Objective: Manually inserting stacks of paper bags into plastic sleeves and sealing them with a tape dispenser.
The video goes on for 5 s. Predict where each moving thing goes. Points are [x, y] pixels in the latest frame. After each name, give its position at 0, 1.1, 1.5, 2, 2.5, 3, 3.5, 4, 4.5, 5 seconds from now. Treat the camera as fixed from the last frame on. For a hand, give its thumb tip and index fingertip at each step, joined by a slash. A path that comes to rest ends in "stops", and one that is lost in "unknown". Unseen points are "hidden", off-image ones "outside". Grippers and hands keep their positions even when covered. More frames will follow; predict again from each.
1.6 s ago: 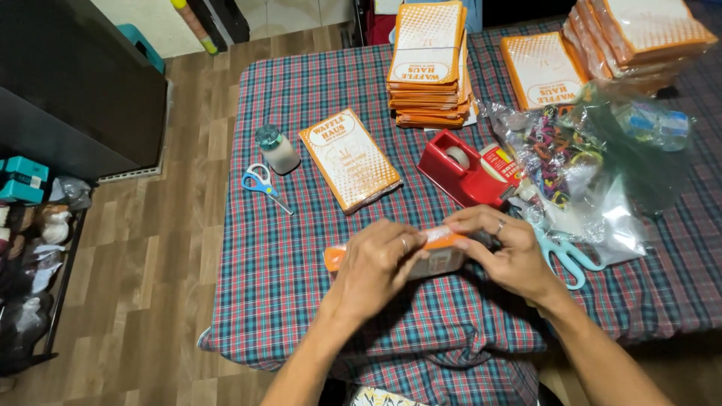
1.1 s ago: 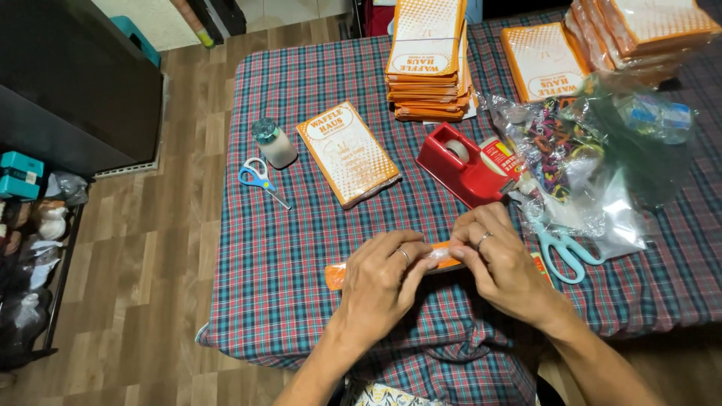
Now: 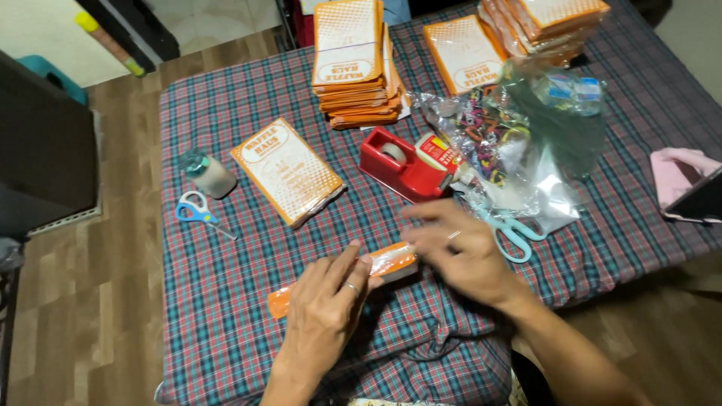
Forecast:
orange and white paper bag stack in clear plastic sleeve: [344, 282] [339, 272] [337, 271] [337, 268] [329, 270] [343, 263] [344, 272] [352, 295] [356, 301] [354, 283]
left hand: [378, 280]/[364, 262] [370, 263]/[358, 249] [370, 264]/[358, 249] [368, 262]/[357, 247] [362, 260]/[350, 251] [359, 243]/[353, 242] [376, 264]/[356, 265] [366, 287]/[361, 298] [376, 305]/[371, 308] [378, 268]/[369, 271]
right hand: [414, 242]/[401, 235] [448, 172]/[445, 178] [468, 193]/[464, 196] [459, 192]/[459, 192] [457, 228]/[423, 224] [394, 240]/[383, 233] [396, 250]/[392, 242] [411, 276]/[397, 275] [405, 286]/[403, 281] [418, 302]/[400, 257]

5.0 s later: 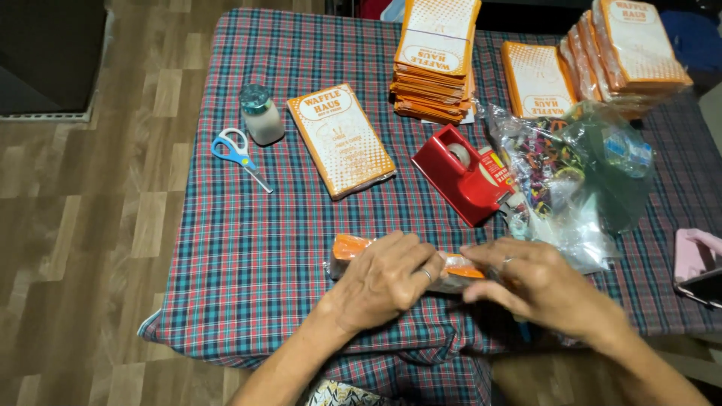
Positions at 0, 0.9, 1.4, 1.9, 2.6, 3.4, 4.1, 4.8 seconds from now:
left hand: [440, 257]/[432, 258] [435, 260]/[428, 248] [436, 260]/[429, 247] [435, 258]/[425, 251] [433, 257]/[420, 254] [413, 244]/[403, 256] [433, 250]/[409, 255] [412, 245]/[401, 260]
right hand: [467, 301]/[463, 253] [468, 264]/[456, 241] [488, 183]/[494, 194] [517, 207]/[505, 201] [532, 216]/[527, 213] [454, 262]/[442, 260] [483, 267]/[455, 263] [453, 261]/[451, 260]

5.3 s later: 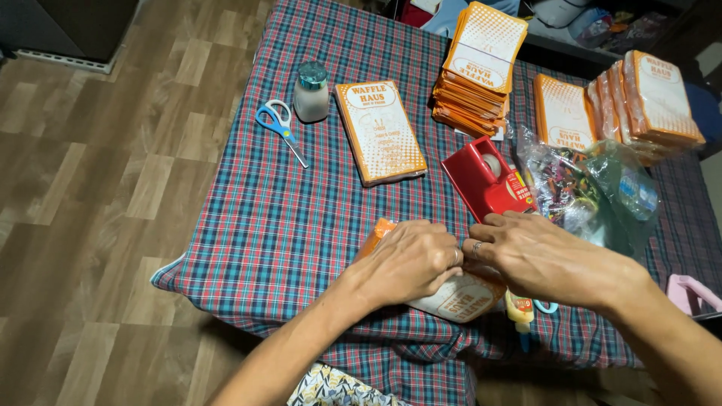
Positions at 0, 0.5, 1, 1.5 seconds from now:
orange and white paper bag stack in clear plastic sleeve: [433, 274] [433, 290] [433, 299] [430, 290]
left hand: [461, 271]/[443, 266] [459, 287]/[441, 295] [436, 299]/[453, 302] [454, 294]/[454, 286]
right hand: [476, 269]/[481, 270] [486, 287]/[477, 294] [464, 302]/[453, 284] [463, 286]/[454, 294]

